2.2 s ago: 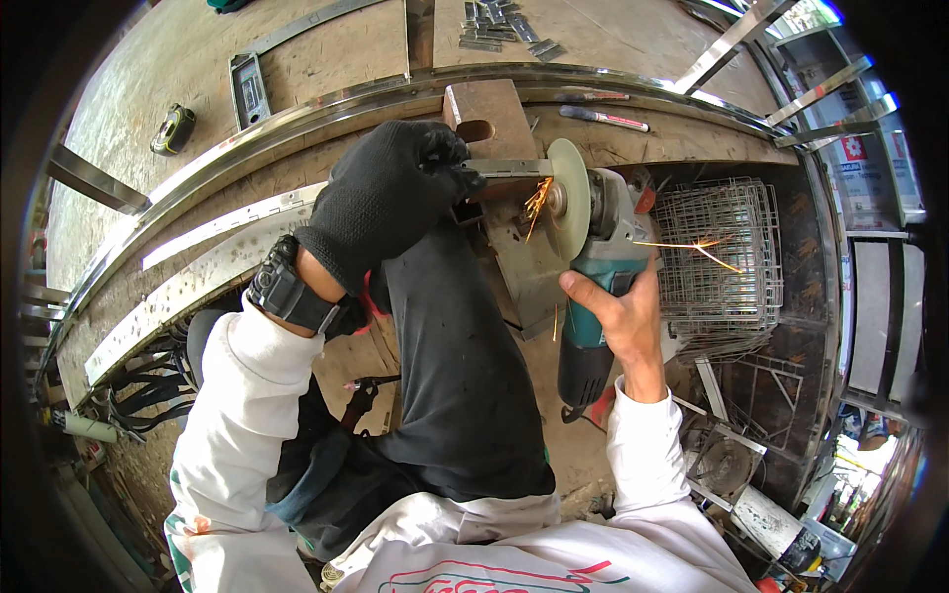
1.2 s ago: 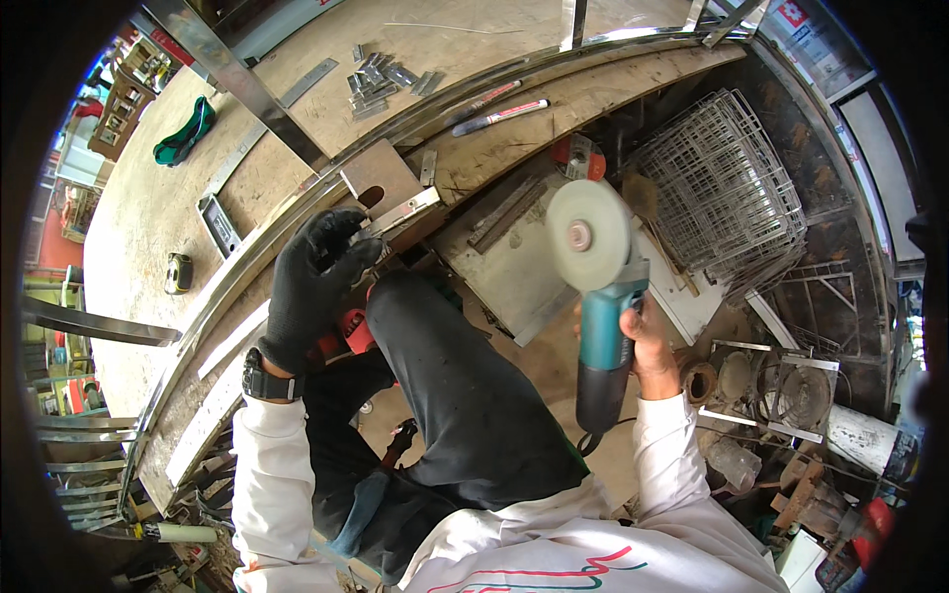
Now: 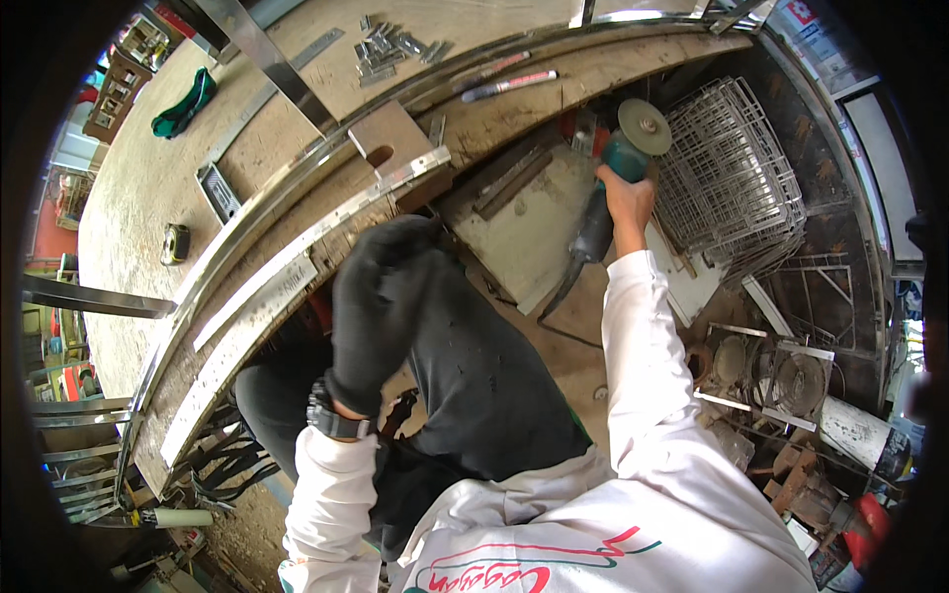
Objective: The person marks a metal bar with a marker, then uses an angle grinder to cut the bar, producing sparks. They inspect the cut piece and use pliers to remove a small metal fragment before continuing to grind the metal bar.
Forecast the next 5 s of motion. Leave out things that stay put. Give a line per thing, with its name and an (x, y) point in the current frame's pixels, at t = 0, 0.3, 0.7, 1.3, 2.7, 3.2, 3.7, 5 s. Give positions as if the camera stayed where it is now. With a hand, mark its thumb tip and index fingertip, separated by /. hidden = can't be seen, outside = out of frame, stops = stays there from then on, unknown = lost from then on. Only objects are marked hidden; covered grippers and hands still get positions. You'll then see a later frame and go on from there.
teal angle grinder: (615, 175) (620, 179) (626, 171) (606, 188) (597, 189) stops
long metal hinge strip: (316, 230) (316, 230) (316, 230) (316, 230) (316, 230) (271, 269) (311, 219) (248, 295)
red-handled welding torch: (396, 417) (396, 417) (397, 412) (399, 406) (425, 358) (665, 200) (557, 208) (488, 259)
left hand: (435, 268)/(421, 230) (341, 274)/(334, 252) (396, 385)/(384, 352) (412, 419)/(399, 403) (439, 456)/(408, 416) (369, 212)/(362, 183) (306, 240)/(309, 224) (335, 220)/(321, 203)
right hand: (598, 170)/(623, 183) (589, 181)/(623, 187) (597, 200)/(638, 193) (561, 213)/(607, 213) (440, 415)/(413, 339) (698, 173)/(668, 158) (572, 186)/(596, 151) (505, 236)/(525, 185)

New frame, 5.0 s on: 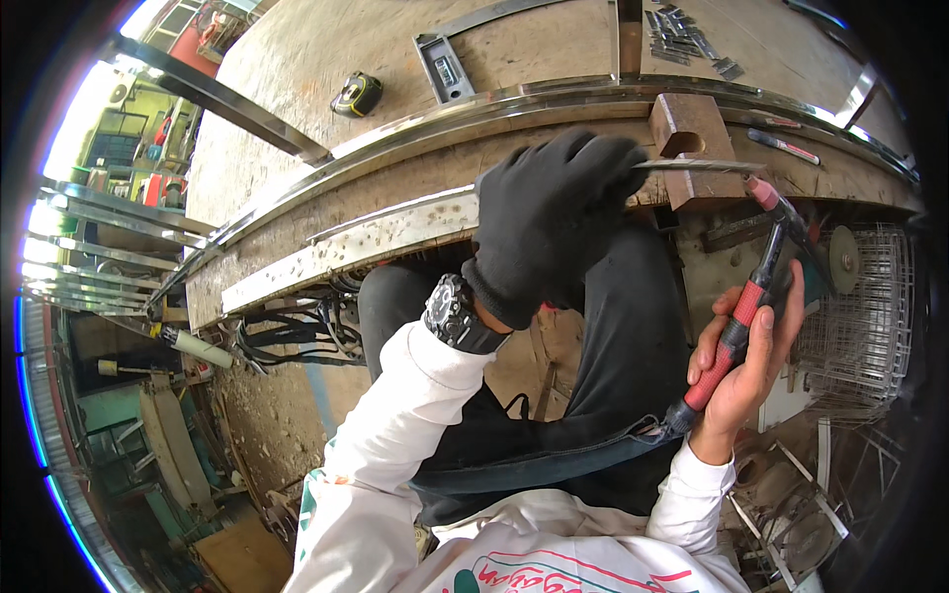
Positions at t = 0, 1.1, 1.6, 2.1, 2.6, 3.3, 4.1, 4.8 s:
long metal hinge strip: (474, 188) (495, 210) (491, 205) (500, 202) (495, 200) (492, 204) (480, 220) (470, 234)
red-handled welding torch: (746, 308) (910, 391) (875, 426) (866, 420) (862, 417) (881, 408) (868, 371) (857, 346)
left hand: (628, 173)/(628, 148) (504, 220)/(499, 193) (500, 212)/(499, 191) (502, 212)/(498, 186) (494, 212)/(494, 187) (498, 213)/(491, 188) (493, 218)/(489, 190) (489, 236)/(476, 209)
right hand: (780, 303)/(791, 259) (867, 356)/(866, 286) (760, 370)/(763, 272) (745, 381)/(770, 283) (745, 384)/(782, 295) (769, 376)/(791, 286) (741, 386)/(785, 290) (764, 342)/(776, 275)

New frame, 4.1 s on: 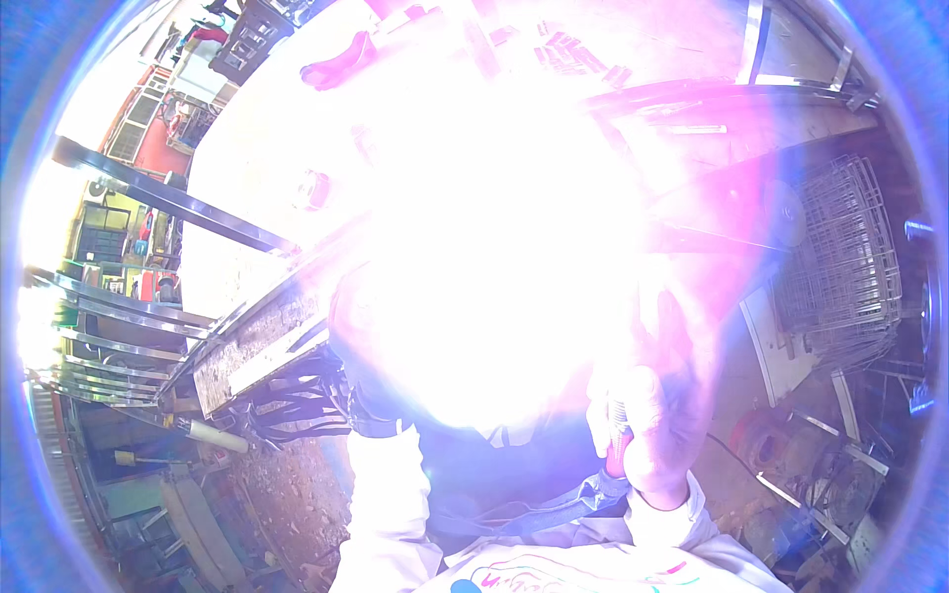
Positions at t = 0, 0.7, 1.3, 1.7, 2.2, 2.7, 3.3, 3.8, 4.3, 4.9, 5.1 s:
long metal hinge strip: (403, 289) (396, 302) (409, 346) (411, 335) (454, 297) (464, 294) (474, 308) (452, 299) (451, 303) (433, 344) (442, 294)
red-handled welding torch: (636, 335) (639, 324) (642, 327) (664, 338) (695, 436) (677, 435) stops
left hand: (409, 286)/(400, 265) (402, 301)/(389, 283) (410, 344)/(389, 313) (435, 330)/(404, 309) (443, 318)/(435, 277) (439, 325)/(441, 285) (450, 333)/(449, 289) (423, 304)/(428, 286) (441, 320)/(446, 303) (426, 330)/(433, 323) (417, 309)/(419, 292)
right hand: (628, 370)/(670, 270) (656, 324)/(674, 257) (666, 326)/(675, 259) (682, 337)/(679, 285) (713, 422)/(702, 426) (666, 379)/(668, 358) (481, 332)/(485, 281) (471, 326)/(470, 298) (484, 286)/(487, 280) (481, 277)/(476, 283) (478, 279)/(474, 281)

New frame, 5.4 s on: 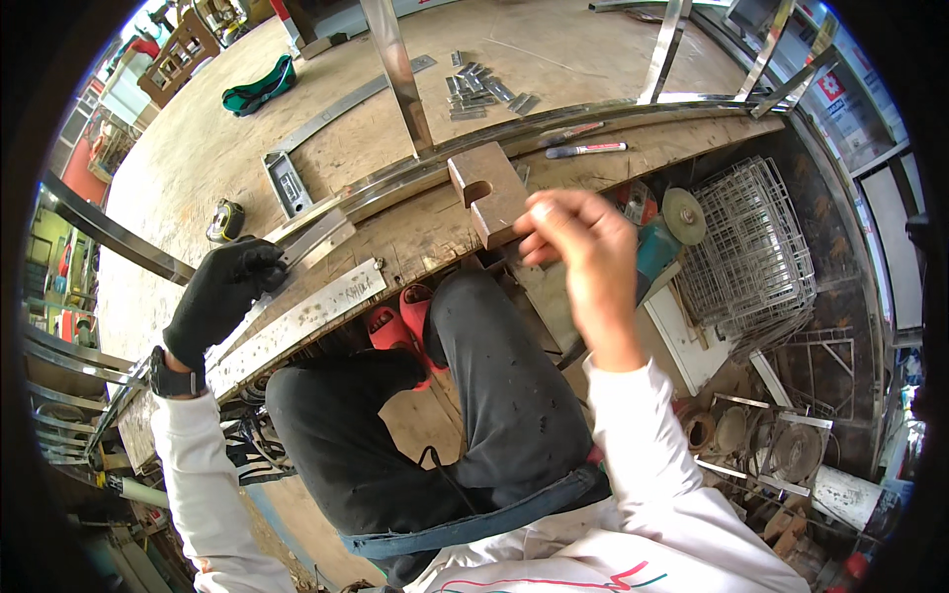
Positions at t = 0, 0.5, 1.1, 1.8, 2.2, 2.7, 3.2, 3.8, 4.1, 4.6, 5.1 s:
long metal hinge strip: (279, 271) (291, 283) (266, 301) stops
short metal hinge piece: (522, 175) (542, 197) (561, 194) (498, 308) (488, 332) (492, 337) (491, 337) (493, 314) (520, 307) (447, 191) (524, 214)
left hand: (278, 279)/(280, 272) (292, 277)/(294, 264) (312, 301)/(309, 287) (489, 321)/(489, 296) (479, 372)/(471, 335) (482, 385)/(470, 342) (479, 382)/(471, 343) (476, 349)/(482, 331) (492, 338)/(497, 328) (436, 214)/(431, 195) (515, 231)/(513, 210)
right hand: (535, 205)/(526, 201) (557, 201)/(548, 187) (567, 199)/(571, 192) (513, 318)/(507, 298) (482, 357)/(485, 330) (481, 362)/(485, 333) (488, 361)/(498, 319) (497, 340)/(506, 331) (526, 341)/(539, 335) (598, 300)/(596, 310) (670, 270)/(665, 285)

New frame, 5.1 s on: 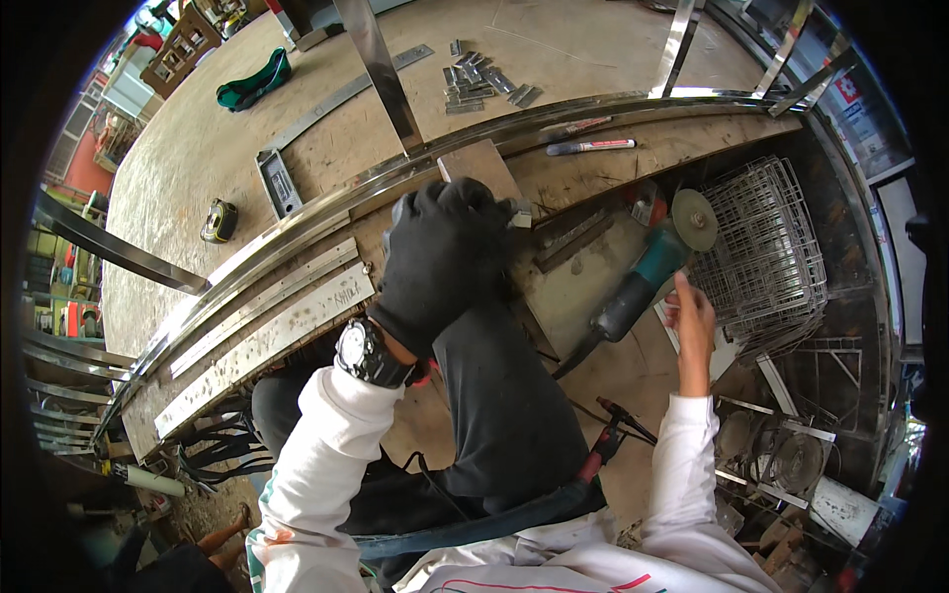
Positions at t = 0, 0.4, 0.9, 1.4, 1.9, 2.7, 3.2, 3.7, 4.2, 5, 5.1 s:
teal angle grinder: (652, 267) (655, 269) (754, 285) (853, 367) (696, 384) (700, 310) (614, 329) (607, 334) (571, 319) (550, 332) (548, 335)
short metal hinge piece: (517, 213) (502, 203) (510, 197) (510, 197) (510, 197) (518, 203) (523, 209) (532, 207) stops
left hand: (505, 235)/(503, 211) (457, 211)/(456, 191) (634, 360)/(625, 295) (734, 371)/(740, 319) (685, 372)/(679, 308) (499, 208)/(495, 193) (528, 222)/(505, 198) (520, 230)/(508, 206) (514, 242)/(513, 224) stops
right hand: (674, 273)/(668, 287) (646, 263)/(649, 264) (737, 250)/(743, 211) (887, 278)/(820, 170) (791, 242)/(715, 183) (668, 239)/(690, 187) (609, 278)/(625, 236) (611, 282)/(616, 238) (602, 287)/(605, 245) stops

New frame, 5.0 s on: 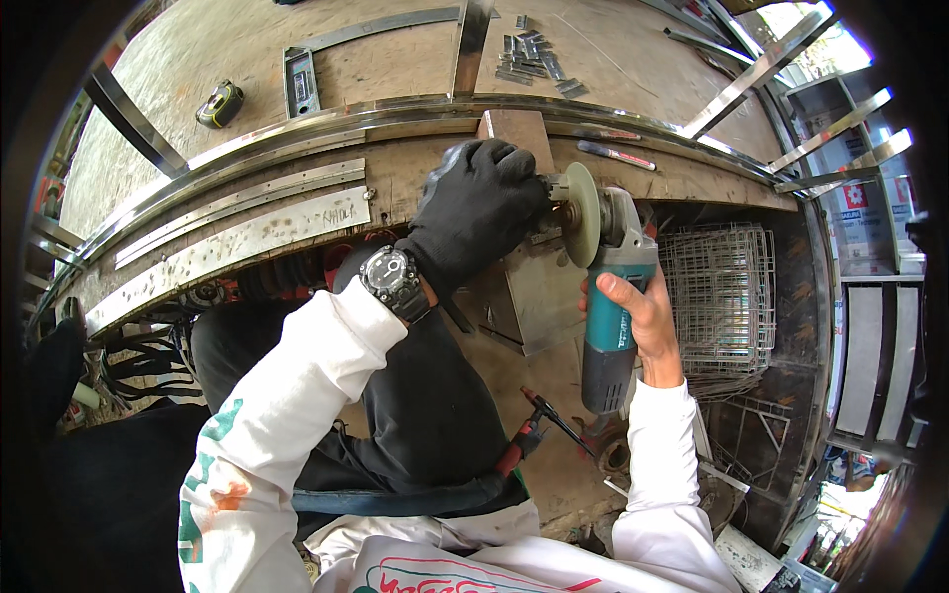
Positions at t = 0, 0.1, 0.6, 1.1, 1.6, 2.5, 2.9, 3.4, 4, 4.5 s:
teal angle grinder: (615, 292) (616, 296) (611, 302) (622, 290) (634, 306) (632, 305) (609, 313) (624, 316) (614, 305) (624, 321)
left hand: (528, 215)/(534, 203) (528, 216)/(533, 205) (518, 212)/(530, 195) (520, 207)/(528, 193) (518, 209)/(527, 192) (506, 211)/(523, 189) (512, 211)/(529, 183) (524, 173)/(527, 159) (519, 171)/(520, 161) (525, 186)/(531, 156)
right hand: (600, 278)/(608, 244) (599, 284)/(609, 244) (588, 292)/(617, 244) (601, 273)/(616, 231) (601, 296)/(652, 237) (597, 304)/(657, 238) (571, 313)/(636, 257) (586, 314)/(653, 261) (576, 303)/(646, 241) (588, 316)/(652, 260)

